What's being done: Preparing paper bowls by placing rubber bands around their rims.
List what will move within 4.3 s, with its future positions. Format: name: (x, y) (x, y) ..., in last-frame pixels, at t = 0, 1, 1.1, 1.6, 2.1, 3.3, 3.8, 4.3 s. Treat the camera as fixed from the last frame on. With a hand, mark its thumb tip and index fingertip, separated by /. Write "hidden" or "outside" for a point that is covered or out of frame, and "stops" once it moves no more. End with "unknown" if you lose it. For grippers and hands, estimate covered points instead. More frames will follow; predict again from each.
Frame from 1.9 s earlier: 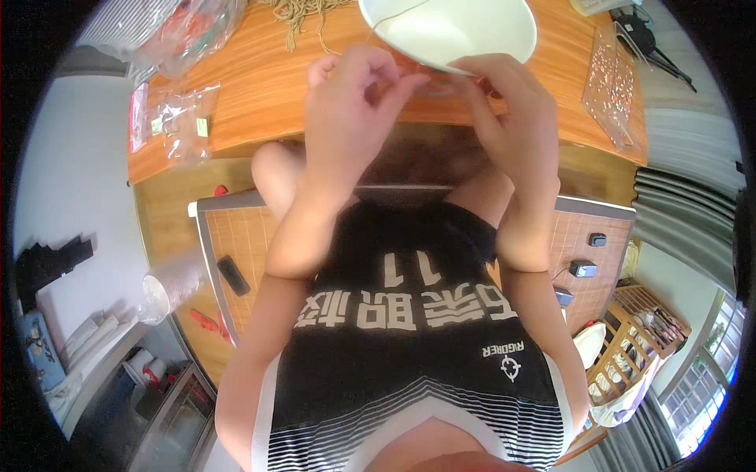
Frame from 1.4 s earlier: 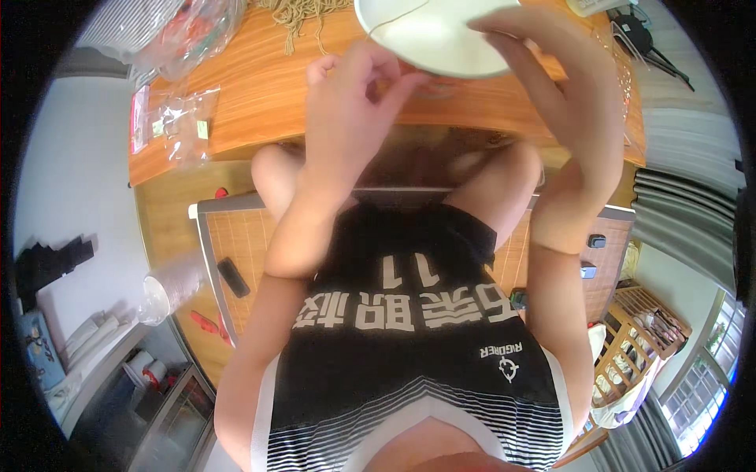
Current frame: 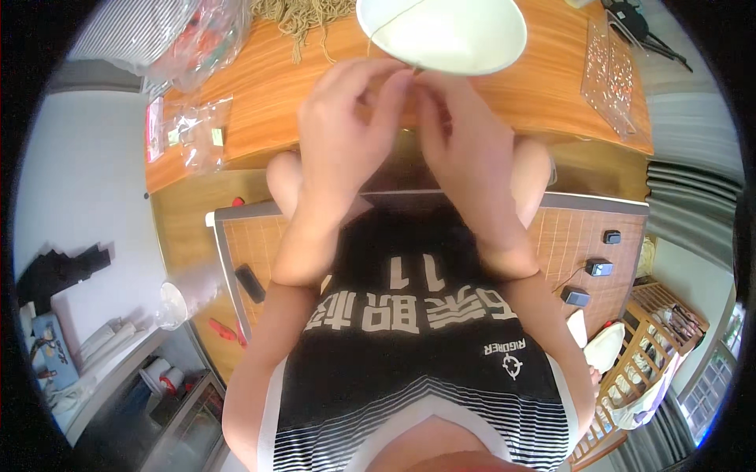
orange paper bowl with white interior: (441, 29) (435, 29) (435, 28) (432, 30) (436, 29) (427, 37) stops
tan elastic string: (376, 35) (385, 43) (386, 41) (387, 48) (384, 44) (374, 43) stops
left hand: (401, 81)/(400, 72) (390, 73)/(385, 70) (383, 71)/(378, 70) (394, 81)/(395, 79) (406, 78)/(396, 72) (372, 68)/(366, 63) (382, 72)/(376, 65) (404, 81)/(395, 76)
right hand: (416, 96)/(421, 83) (408, 75)/(385, 72) (413, 79)/(392, 72) (404, 95)/(403, 80) (400, 103)/(413, 93) (399, 79)/(389, 73) (402, 94)/(389, 81) (390, 98)/(393, 83)

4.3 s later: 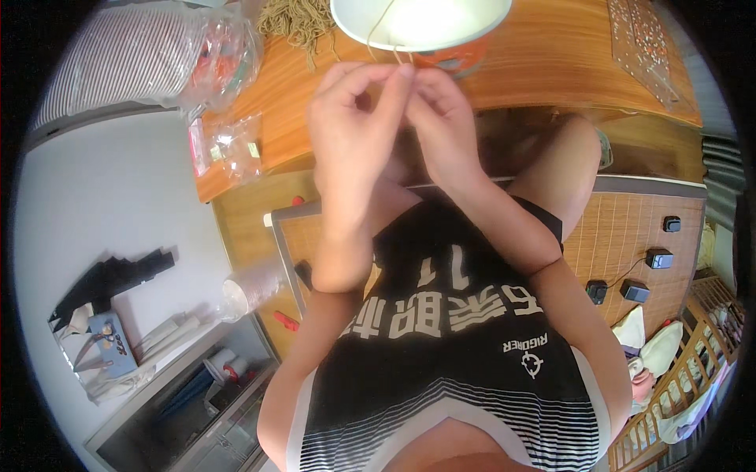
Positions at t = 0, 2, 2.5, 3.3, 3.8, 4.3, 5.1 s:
orange paper bowl with white interior: (422, 21) (414, 13) (411, 10) (406, 10) (402, 6) (400, 12) (385, 6)
tan elastic string: (371, 40) (393, 41) (396, 39) (393, 34) (384, 33) (389, 44) (375, 62)
left hand: (406, 75)/(397, 70) (415, 87)/(410, 79) (406, 81)/(402, 73) (411, 70)/(404, 65) (405, 66)/(398, 62) (380, 65)/(383, 64) (375, 68)/(376, 56)
right hand: (400, 93)/(400, 78) (434, 75)/(425, 66) (439, 67)/(425, 62) (428, 49)/(427, 37) (426, 50)/(423, 43) (423, 58)/(417, 48) (411, 61)/(408, 47)

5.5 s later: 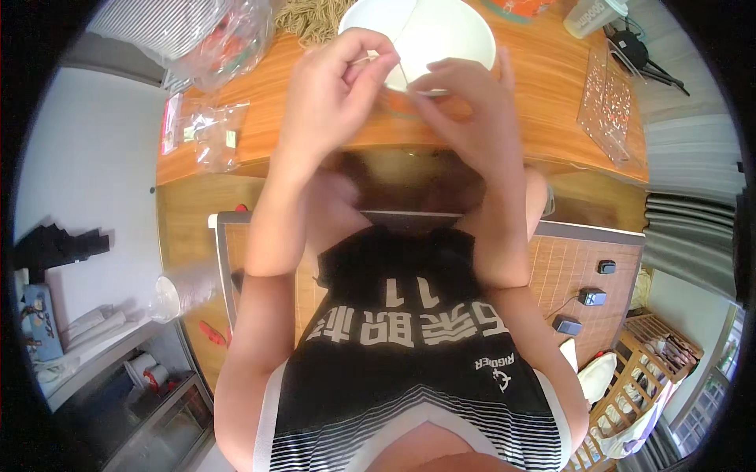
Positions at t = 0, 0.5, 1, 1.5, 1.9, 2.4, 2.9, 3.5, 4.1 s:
orange paper bowl with white interior: (419, 41) (416, 33) (409, 41) (455, 35) hidden hidden outside outside outside
tan elastic string: (400, 65) (392, 74) (392, 46) hidden hidden hidden hidden hidden hidden
left hand: (387, 61)/(386, 59) (397, 85)/(394, 70) (378, 55)/(380, 60) (363, 61)/(364, 56) (384, 88)/(380, 55) (390, 93)/(392, 81) (375, 85)/(375, 81) unknown
right hand: (416, 99)/(420, 89) (406, 97)/(412, 85) (402, 93)/(408, 79) (479, 96)/(483, 74) unknown

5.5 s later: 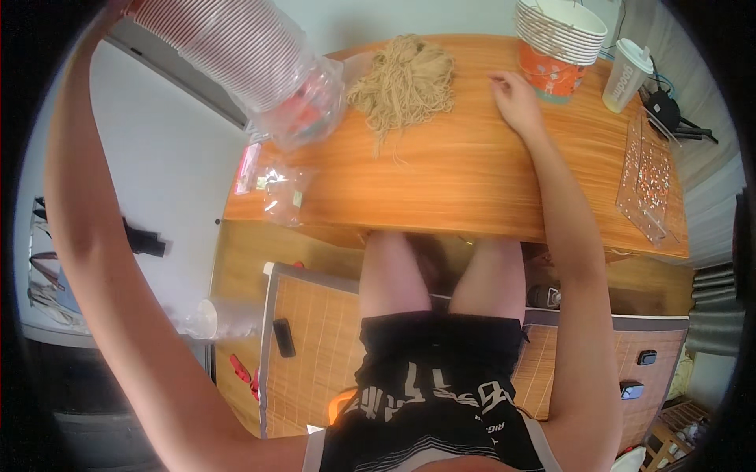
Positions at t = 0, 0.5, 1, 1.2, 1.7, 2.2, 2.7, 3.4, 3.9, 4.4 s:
orange paper bowl with white interior: hidden hidden hidden (481, 137) (504, 143) (504, 143) (501, 142) (474, 145) stops
tan elastic string: hidden hidden hidden hidden hidden (405, 129) (392, 301) (360, 307) (406, 292) (453, 307)
right hand: (492, 83)/(490, 75) (493, 79)/(490, 70) (525, 53)/(524, 45) (600, 85)/(584, 69) (557, 289)/(563, 273) (535, 282)/(546, 268) (518, 190)/(514, 172) (400, 275)/(373, 256) (437, 290)/(432, 281) (448, 277)/(456, 292)

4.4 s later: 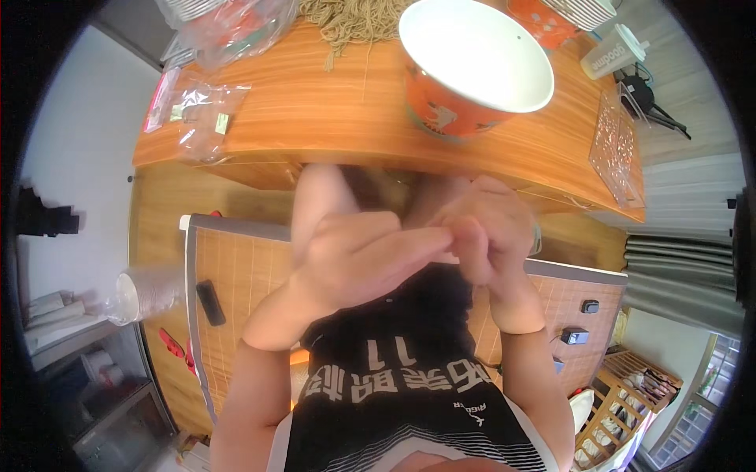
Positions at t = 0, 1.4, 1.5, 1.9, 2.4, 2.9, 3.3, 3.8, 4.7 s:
orange paper bowl with white interior: (472, 65) (463, 65) (463, 65) (469, 61) (471, 58) (446, 53) stops
tan elastic string: (450, 254) (420, 77) (421, 76) (426, 75) (444, 95) (426, 91) (416, 103) (426, 106) (431, 96)
left hand: (429, 241)/(438, 234) (414, 89)/(405, 79) (414, 89)/(406, 80) (417, 92)/(410, 83) (422, 114)/(428, 98) (421, 97)/(420, 95) (412, 93)/(410, 91) (404, 91)/(402, 83) (427, 102)/(422, 95)
right hand: (442, 216)/(449, 235) (450, 70)/(436, 62) (449, 72)/(433, 64) (459, 61)/(454, 54) (448, 115)/(457, 110) (417, 129)/(420, 121) (433, 100)/(406, 90) (431, 113)/(412, 98) (448, 131)/(453, 113)

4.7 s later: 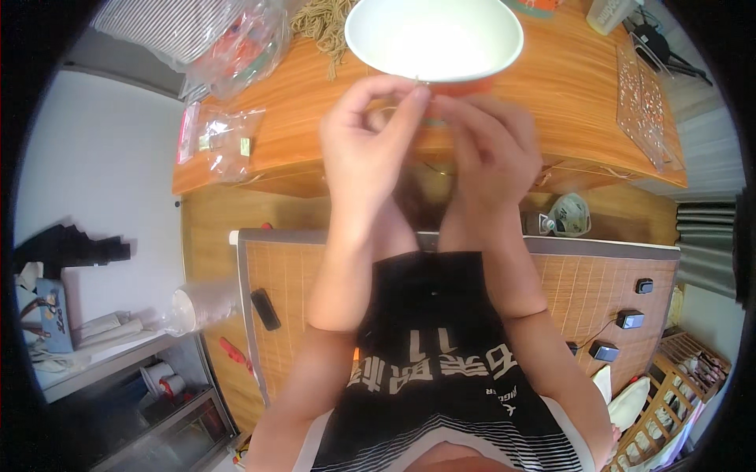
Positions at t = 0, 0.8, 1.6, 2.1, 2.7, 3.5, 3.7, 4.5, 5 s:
orange paper bowl with white interior: (433, 41) (438, 46) (421, 47) (417, 46) (413, 45) (415, 47) (410, 46) stops
tan elastic string: (423, 86) (429, 87) (414, 84) (416, 82) (409, 84) (395, 84) (392, 79) (390, 91) (393, 85)
left hand: (420, 93)/(415, 87) (422, 110)/(419, 94) (400, 92)/(398, 80) (396, 91)/(400, 74) (385, 85)/(381, 78) (374, 68)/(369, 60) (365, 62)/(356, 64) (366, 97)/(363, 82) (379, 98)/(367, 89)
right hand: (451, 118)/(449, 99) (446, 91)/(443, 77) (435, 88)/(425, 77) (441, 86)/(430, 76) (433, 83)/(425, 72) (417, 91)/(419, 82) (417, 93)/(417, 80) (411, 96)/(407, 84) (414, 94)/(408, 81)

